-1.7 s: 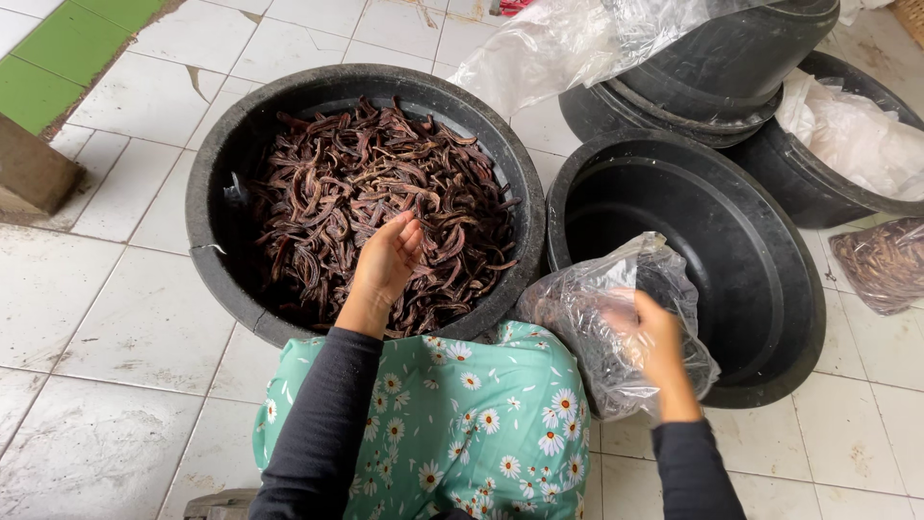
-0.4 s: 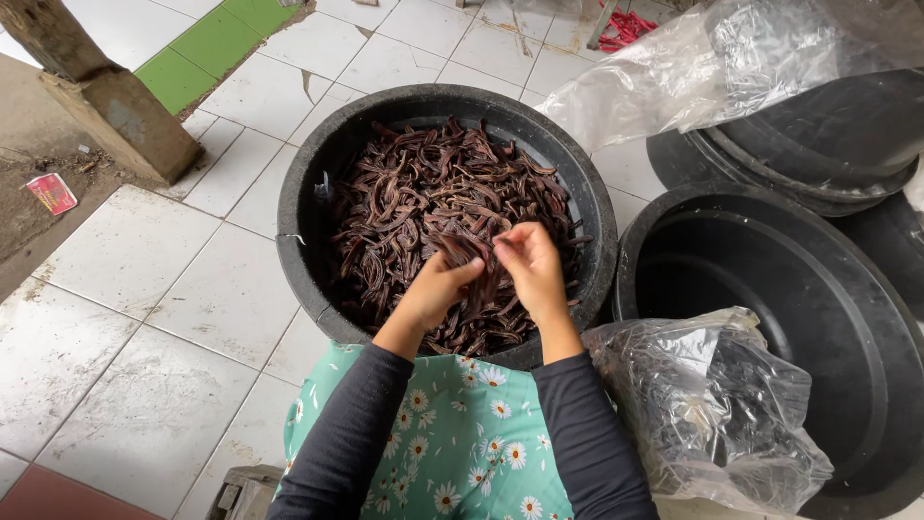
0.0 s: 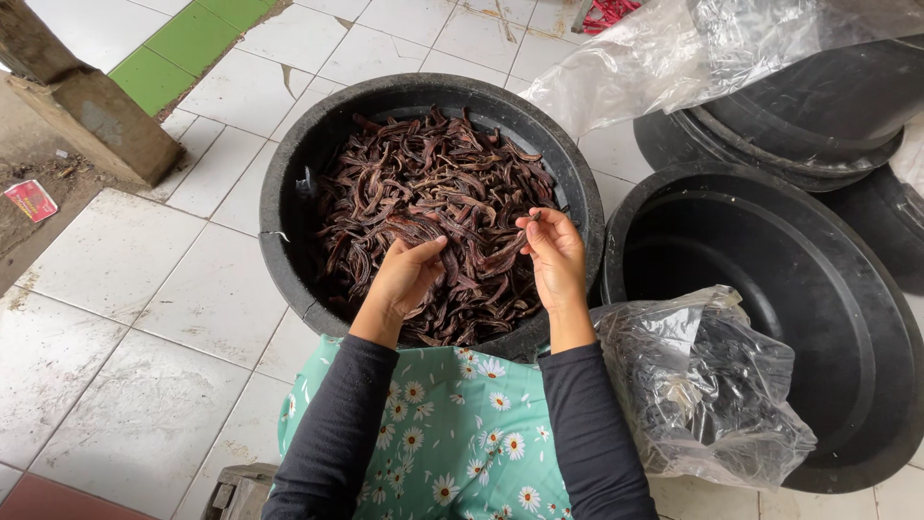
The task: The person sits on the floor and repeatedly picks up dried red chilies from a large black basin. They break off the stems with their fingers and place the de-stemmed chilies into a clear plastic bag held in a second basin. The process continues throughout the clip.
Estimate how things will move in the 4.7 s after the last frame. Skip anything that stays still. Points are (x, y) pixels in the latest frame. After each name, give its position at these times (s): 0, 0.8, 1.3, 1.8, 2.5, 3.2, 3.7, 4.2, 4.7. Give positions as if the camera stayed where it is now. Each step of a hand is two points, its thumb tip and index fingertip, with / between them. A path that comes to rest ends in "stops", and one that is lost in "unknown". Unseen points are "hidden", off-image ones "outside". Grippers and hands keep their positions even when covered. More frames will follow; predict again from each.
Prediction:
bunch of dried reddish-brown strips: (427, 246) (458, 253) (444, 249) (447, 250) (426, 243) (437, 240) (395, 225) (403, 224) (441, 234)
left hand: (441, 237)/(439, 220) (453, 267)/(476, 253) (456, 246)/(462, 240) (460, 256)/(472, 242) (458, 256)/(450, 247) (464, 258)/(458, 244) (420, 229)/(419, 237) (418, 248)/(417, 227) (433, 246)/(430, 232)
right hand: (532, 225)/(533, 214) (536, 218)/(530, 218) (484, 254)/(480, 251) (517, 230)/(510, 229) (550, 217)/(553, 207) (507, 228)/(521, 197) (484, 246)/(484, 246) (447, 253)/(449, 225) (442, 247)/(450, 248)

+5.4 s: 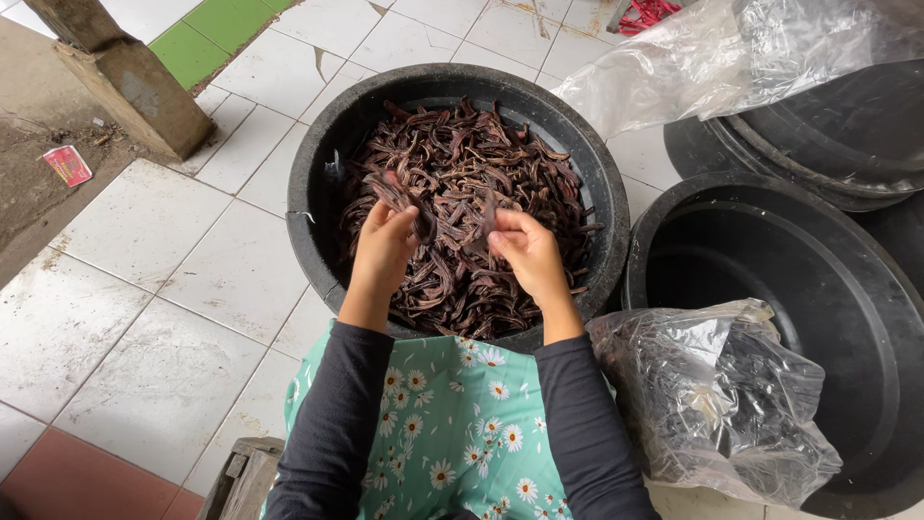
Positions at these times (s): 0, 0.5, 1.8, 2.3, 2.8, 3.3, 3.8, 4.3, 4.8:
bunch of dried reddish-brown strips: (399, 202) (446, 214) (447, 221) (412, 213) (408, 212) (414, 208) (440, 221) (479, 233) (484, 231)
left hand: (410, 207)/(407, 190) (449, 232)/(445, 207) (456, 222)/(458, 219) (434, 214)/(435, 211) (420, 200)/(425, 205) (409, 207)/(424, 198) (434, 218)/(441, 212) (480, 246)/(478, 235) (476, 239)/(476, 222)
right hand: (491, 234)/(498, 215) (478, 248)/(473, 230) (528, 219)/(526, 211) (501, 235)/(496, 227) (548, 244)/(540, 242) (516, 231)/(516, 224) (495, 234)/(508, 203) (486, 240)/(488, 225) (489, 235)/(488, 223)

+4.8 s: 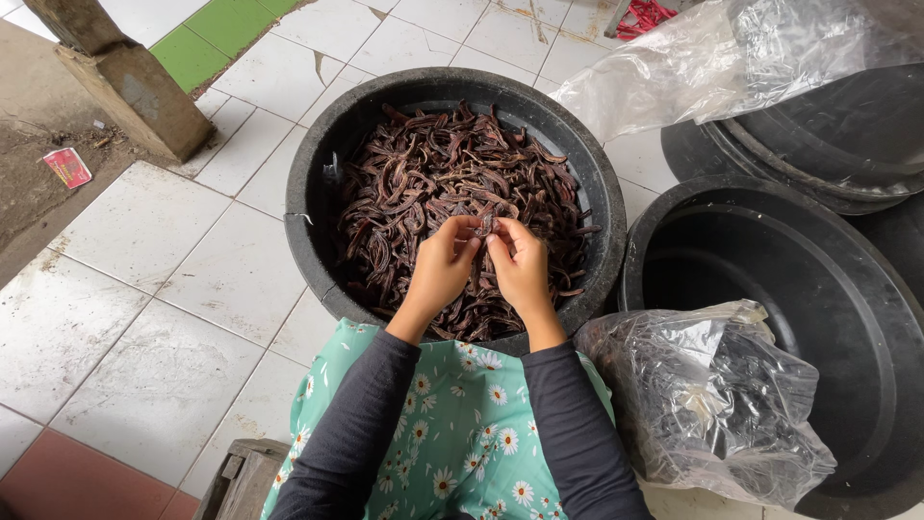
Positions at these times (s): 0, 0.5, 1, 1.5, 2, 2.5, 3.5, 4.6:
clear plastic bag of dried strips: (707, 402) (707, 402) (707, 402) (703, 399) (680, 377) (677, 381) (672, 377) (701, 388)
bunch of dried reddish-brown strips: (484, 231) (441, 233) hidden hidden hidden hidden hidden hidden
left hand: (475, 240)/(476, 223) (417, 224)/(418, 208) (397, 206)/(372, 180) (390, 204)/(386, 190) (395, 203)/(399, 191) stops
right hand: (489, 235)/(488, 223) (516, 227)/(512, 217) (496, 243)/(500, 212) (805, 386)/(806, 371) (651, 435)/(671, 367) (642, 400)/(655, 348) (646, 394)/(652, 356) (780, 377)/(784, 361)

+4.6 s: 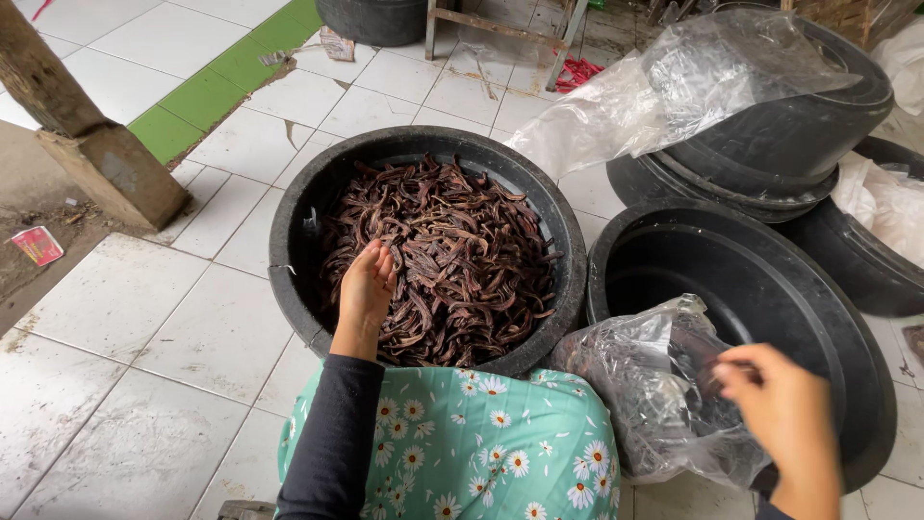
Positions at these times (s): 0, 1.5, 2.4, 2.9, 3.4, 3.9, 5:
bunch of dried reddish-brown strips: (710, 361) (438, 277) (420, 276) (420, 275) (413, 256) (438, 251) (447, 282)
left hand: (373, 250)/(377, 238) (437, 268)/(428, 254) (415, 251)/(409, 246) (400, 246)/(404, 253) (410, 261)/(399, 245) (408, 253)/(403, 227) (398, 243)/(357, 203)
right hand: (720, 368)/(722, 355) (473, 261)/(472, 263) (432, 294)/(442, 266) (449, 282)/(451, 274) (456, 256)/(473, 221) (460, 270)/(457, 259) (462, 275)/(463, 272)

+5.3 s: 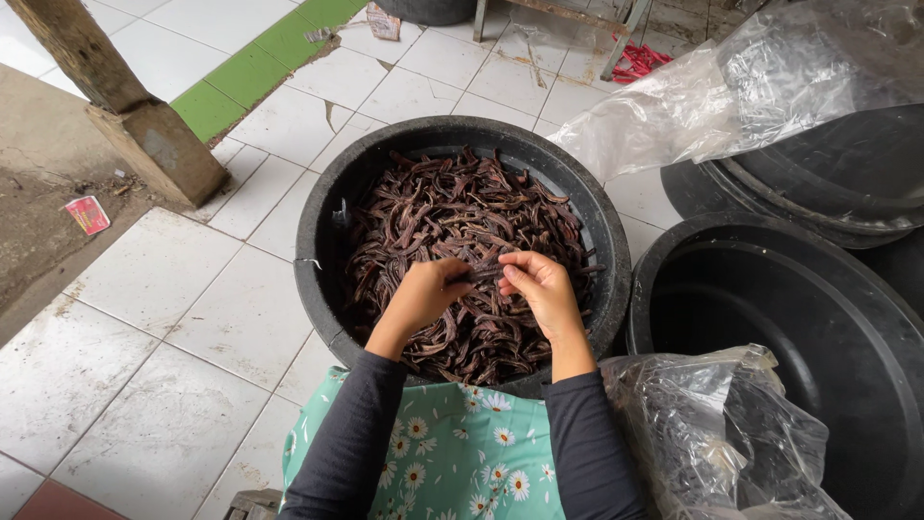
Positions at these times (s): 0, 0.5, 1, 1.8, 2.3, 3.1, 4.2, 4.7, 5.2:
clear plastic bag of dried strips: (713, 436) (713, 436) (689, 427) (698, 428) (700, 430) (712, 434) stops
bunch of dried reddish-brown strips: hidden hidden hidden hidden hidden (735, 428) (442, 254) (380, 241) (440, 258)
left hand: (471, 287)/(469, 258) (452, 255)/(422, 210) (465, 311)/(455, 279) (462, 309)/(455, 272) (461, 308)/(452, 277) (467, 315)/(462, 281) (438, 247)/(450, 252) (403, 244)/(398, 241) (462, 270)/(458, 269)
right hand: (505, 269)/(501, 259) (730, 436)/(746, 408) (633, 413)/(657, 362) (642, 410)/(626, 389) (626, 399)/(634, 382) (728, 438)/(726, 410) (492, 302)/(461, 286) (509, 302)/(509, 293) (488, 276)/(486, 269)

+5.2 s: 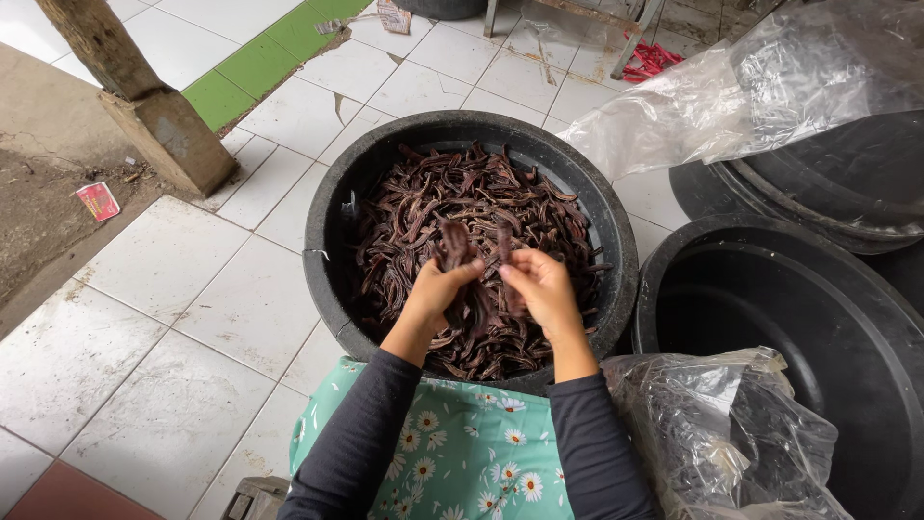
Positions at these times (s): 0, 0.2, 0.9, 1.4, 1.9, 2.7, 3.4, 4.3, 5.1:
bunch of dried reddish-brown strips: (455, 251) (437, 268) (466, 246) (415, 224) (436, 234) (416, 225) (484, 260) (418, 249) (403, 256)
left hand: (476, 264)/(473, 263) (438, 241)/(440, 243) (474, 268)/(471, 254) (439, 241)/(431, 233) (456, 246)/(450, 242) (427, 238)/(424, 235) (492, 273)/(489, 268) (438, 246)/(433, 240) (407, 239)/(400, 241)
right hand: (502, 272)/(500, 265) (516, 307)/(516, 295) (515, 267)/(517, 255) (540, 281)/(539, 273) (499, 279)/(497, 268) (540, 257)/(554, 231) (496, 284)/(497, 266) (536, 267)/(538, 248) (518, 298)/(510, 288)

